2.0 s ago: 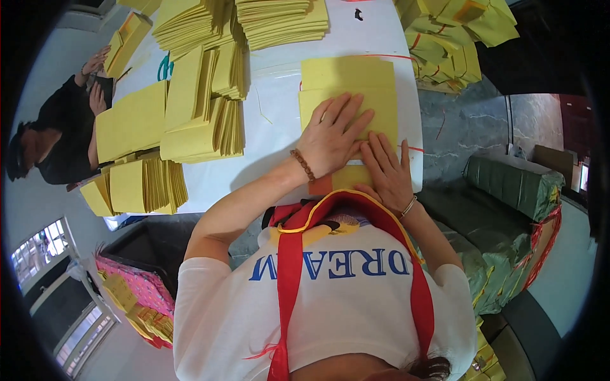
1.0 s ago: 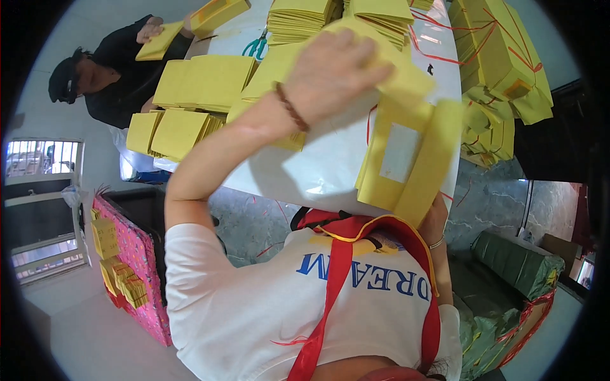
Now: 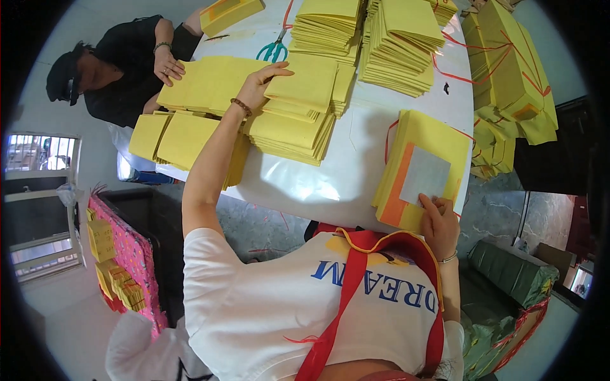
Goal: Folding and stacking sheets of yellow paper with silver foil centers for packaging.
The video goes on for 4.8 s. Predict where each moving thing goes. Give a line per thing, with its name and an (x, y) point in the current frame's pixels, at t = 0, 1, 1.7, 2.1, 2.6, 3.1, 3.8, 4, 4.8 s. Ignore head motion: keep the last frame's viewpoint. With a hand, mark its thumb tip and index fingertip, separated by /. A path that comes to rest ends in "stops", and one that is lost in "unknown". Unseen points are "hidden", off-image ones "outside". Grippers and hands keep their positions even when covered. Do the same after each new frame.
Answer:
bunch of yellow silver-foil paper sheets: (303, 81) (307, 81) (305, 82) (299, 88) (302, 82) (323, 93) stops
left hand: (278, 81)/(290, 75) (286, 80)/(293, 63) (293, 72)/(286, 57) (288, 74)/(285, 58) (289, 70)/(283, 58) (330, 67)/(332, 49) (400, 185)/(401, 159) (400, 185)/(400, 158) (392, 221)/(403, 207)
right hand: (429, 212)/(424, 198) (430, 211)/(426, 196) (426, 211)/(425, 196) (424, 213)/(425, 197) (423, 211)/(419, 196) (420, 210)/(416, 195) (457, 202)/(458, 180) (456, 203)/(455, 180) (438, 208)/(433, 202)

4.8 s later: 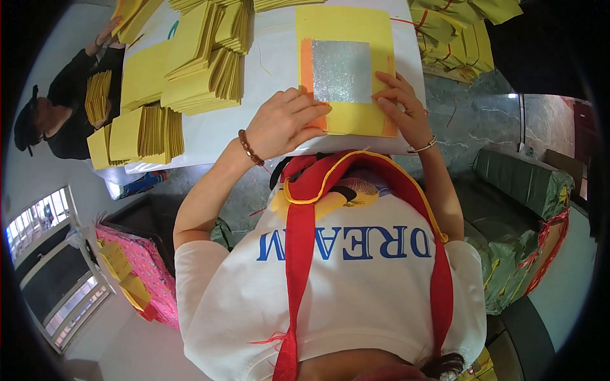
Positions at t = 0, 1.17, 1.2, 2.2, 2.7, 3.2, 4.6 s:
left hand: (319, 130)/(326, 110) (315, 95)/(319, 100) (315, 95)/(319, 99) (319, 112)/(332, 96) (311, 139)/(336, 117) (313, 104)/(313, 95) (314, 67)/(315, 70)
right hand: (383, 102)/(376, 98) (381, 109)/(377, 84) (381, 109)/(377, 85) (382, 106)/(377, 93) (384, 100)/(379, 87) (389, 106)/(381, 89) (381, 83)/(390, 54)

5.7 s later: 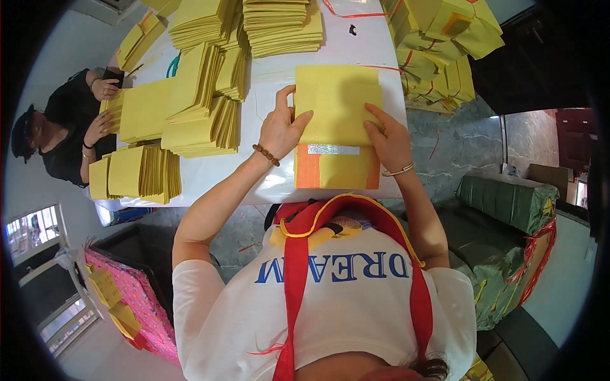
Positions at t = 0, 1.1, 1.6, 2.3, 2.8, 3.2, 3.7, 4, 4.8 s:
bunch of yellow silver-foil paper sheets: (337, 107) (339, 110) (335, 99) (293, 98) (177, 78) (199, 81) (200, 84) (187, 82) (187, 82)
left hand: (308, 115)/(292, 91) (354, 154)/(355, 118) (341, 126)/(350, 105) (243, 113)/(216, 85) (157, 84)/(159, 68) (178, 82)/(177, 70) (179, 82)/(177, 72) (192, 66)/(194, 50) (434, 287)/(479, 270)
right hand: (367, 124)/(368, 106) (357, 161)/(363, 129) (400, 102)/(393, 97) (330, 97)/(331, 57) (309, 94)/(297, 81) (314, 103)/(305, 94) (304, 108)/(293, 96) (323, 99)/(314, 85) (312, 20)/(304, 14)

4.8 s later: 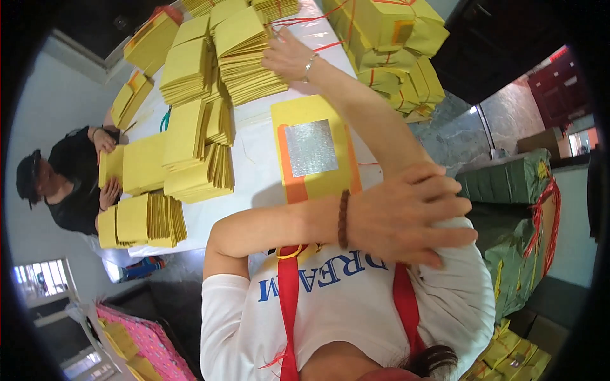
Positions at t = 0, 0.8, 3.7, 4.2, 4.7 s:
bunch of yellow silver-foil paper sheets: (313, 148) (313, 148) (325, 120) (326, 124) (332, 148)
left hand: (430, 263)/(468, 230) (383, 189)/(415, 181) unknown
right hand: (280, 63)/(273, 58) (368, 72)/(366, 67) (312, 172)/(305, 158) (315, 170)/(306, 155) (365, 131)/(369, 113)

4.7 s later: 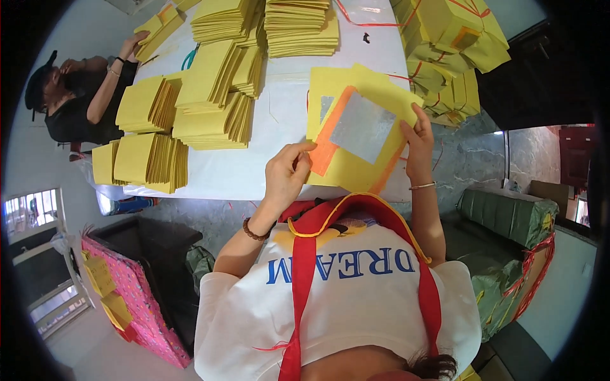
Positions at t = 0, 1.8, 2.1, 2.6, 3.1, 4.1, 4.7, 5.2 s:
left hand: (303, 157)/(310, 147) (340, 177)/(358, 163) (347, 191)/(359, 163) (342, 187)/(351, 162) (343, 161)/(341, 156) (340, 161)/(338, 159) (339, 180)/(360, 167) (337, 187)/(353, 172)
right hand: (401, 121)/(410, 104) (395, 125)/(396, 106) (377, 148)/(382, 126) (381, 149)/(372, 149) (394, 145)/(374, 147) (370, 167)/(370, 146) (374, 159)/(372, 147) (379, 153)/(373, 148)

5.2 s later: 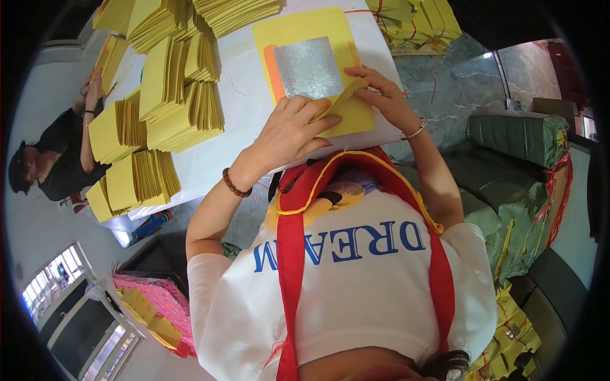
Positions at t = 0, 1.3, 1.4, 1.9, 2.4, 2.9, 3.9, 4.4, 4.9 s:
left hand: (323, 141)/(335, 120) (306, 112)/(304, 111) (304, 110)/(302, 111) (301, 111)/(303, 113) (303, 120)/(306, 100) (278, 110)/(297, 92) (283, 87)/(285, 84) (296, 76)/(291, 58) (332, 89)/(327, 59)
right hand: (359, 92)/(351, 89) (362, 97)/(353, 81) (362, 99)/(352, 82) (361, 109)/(352, 79) (359, 96)/(353, 86) (359, 99)/(354, 82) (344, 81)/(343, 61) (345, 82)/(344, 62) (347, 114)/(344, 81)

